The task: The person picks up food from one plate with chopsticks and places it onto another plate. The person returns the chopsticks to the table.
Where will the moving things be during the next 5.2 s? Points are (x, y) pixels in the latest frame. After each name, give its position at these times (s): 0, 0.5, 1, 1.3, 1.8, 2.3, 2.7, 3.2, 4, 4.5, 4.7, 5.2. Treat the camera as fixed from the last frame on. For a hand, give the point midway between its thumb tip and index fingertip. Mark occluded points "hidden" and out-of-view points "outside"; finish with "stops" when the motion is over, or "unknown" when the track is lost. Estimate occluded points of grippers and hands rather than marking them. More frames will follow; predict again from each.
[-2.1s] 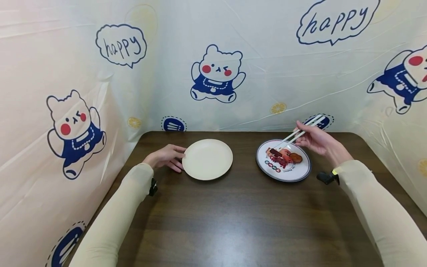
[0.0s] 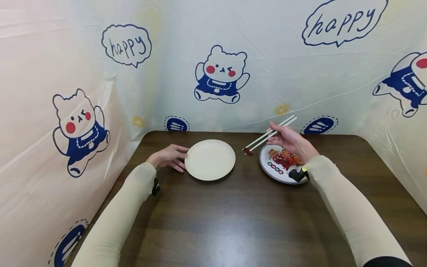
pair of pale green chopsticks: (270, 133) (262, 134) (254, 136) (248, 138) (242, 140) (231, 143) (228, 144) stops
curved dark octopus tentacle piece: (248, 151) (239, 153) (229, 155) (225, 157) (219, 160) (209, 164) (207, 167) stops
right hand: (263, 127) (255, 129) (246, 131) (240, 134) (233, 135) (221, 138) (219, 140) stops

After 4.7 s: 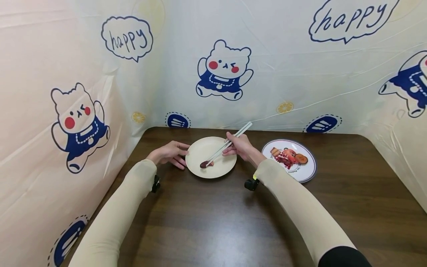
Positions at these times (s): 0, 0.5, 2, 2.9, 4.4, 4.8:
pair of pale green chopsticks: (230, 142) (229, 143) (230, 142) (235, 142) (237, 146) (239, 145)
right hand: (219, 138) (219, 138) (220, 136) (225, 136) (229, 139) (229, 140)

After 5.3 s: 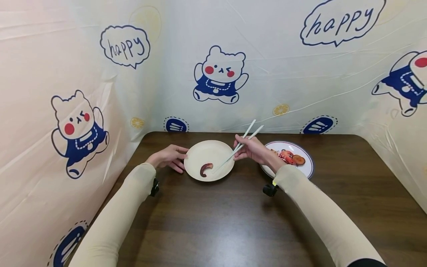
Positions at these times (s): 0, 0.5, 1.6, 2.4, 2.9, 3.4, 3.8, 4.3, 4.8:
pair of pale green chopsticks: (238, 146) (238, 148) (242, 149) (248, 147) (256, 148) (264, 148) (272, 150) (279, 148) (287, 145)
right hand: (228, 142) (229, 141) (232, 142) (240, 140) (247, 141) (256, 142) (264, 143) (271, 141) (279, 140)

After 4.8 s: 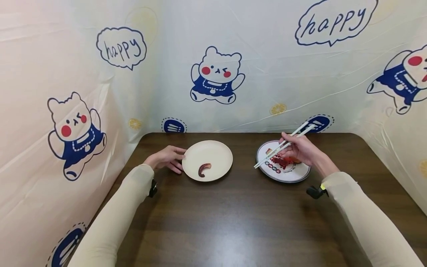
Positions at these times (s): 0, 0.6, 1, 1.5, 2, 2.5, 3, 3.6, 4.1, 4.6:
pair of pale green chopsticks: (284, 145) (297, 144) (302, 144) (310, 145) (315, 144) (318, 146) stops
right hand: (276, 139) (288, 139) (295, 138) (302, 139) (307, 139) (309, 140) stops

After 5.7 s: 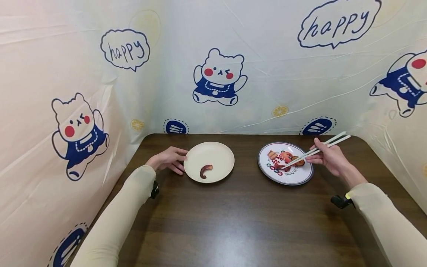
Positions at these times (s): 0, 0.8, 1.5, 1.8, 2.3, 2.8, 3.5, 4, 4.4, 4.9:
pair of pale green chopsticks: (315, 151) (314, 151) (311, 147) (309, 146) (307, 144) (303, 142) (296, 138) (291, 135) (285, 134) (279, 134)
red meat strip: (280, 166) (280, 166) (277, 162) (276, 162) (275, 161) (273, 159) (268, 156) (263, 154) (259, 153) (252, 154)
right hand: (309, 144) (308, 144) (305, 141) (303, 140) (301, 138) (298, 135) (291, 131) (285, 127) (279, 126) (273, 127)

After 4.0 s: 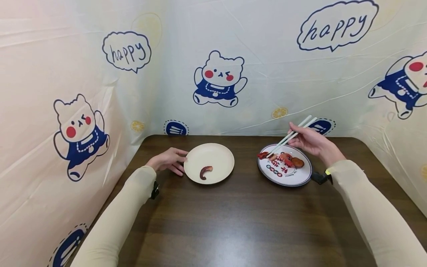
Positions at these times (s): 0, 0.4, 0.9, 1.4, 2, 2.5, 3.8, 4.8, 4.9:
pair of pale green chopsticks: (290, 136) (285, 136) (279, 136) (271, 138) (265, 140) (261, 141) (251, 145) (245, 148) (245, 148)
red meat strip: (263, 155) (258, 154) (252, 155) (246, 158) (238, 159) (236, 160) (224, 162) (219, 166) (220, 166)
right hand: (284, 129) (279, 127) (273, 129) (265, 131) (259, 133) (256, 134) (245, 138) (239, 141) (239, 142)

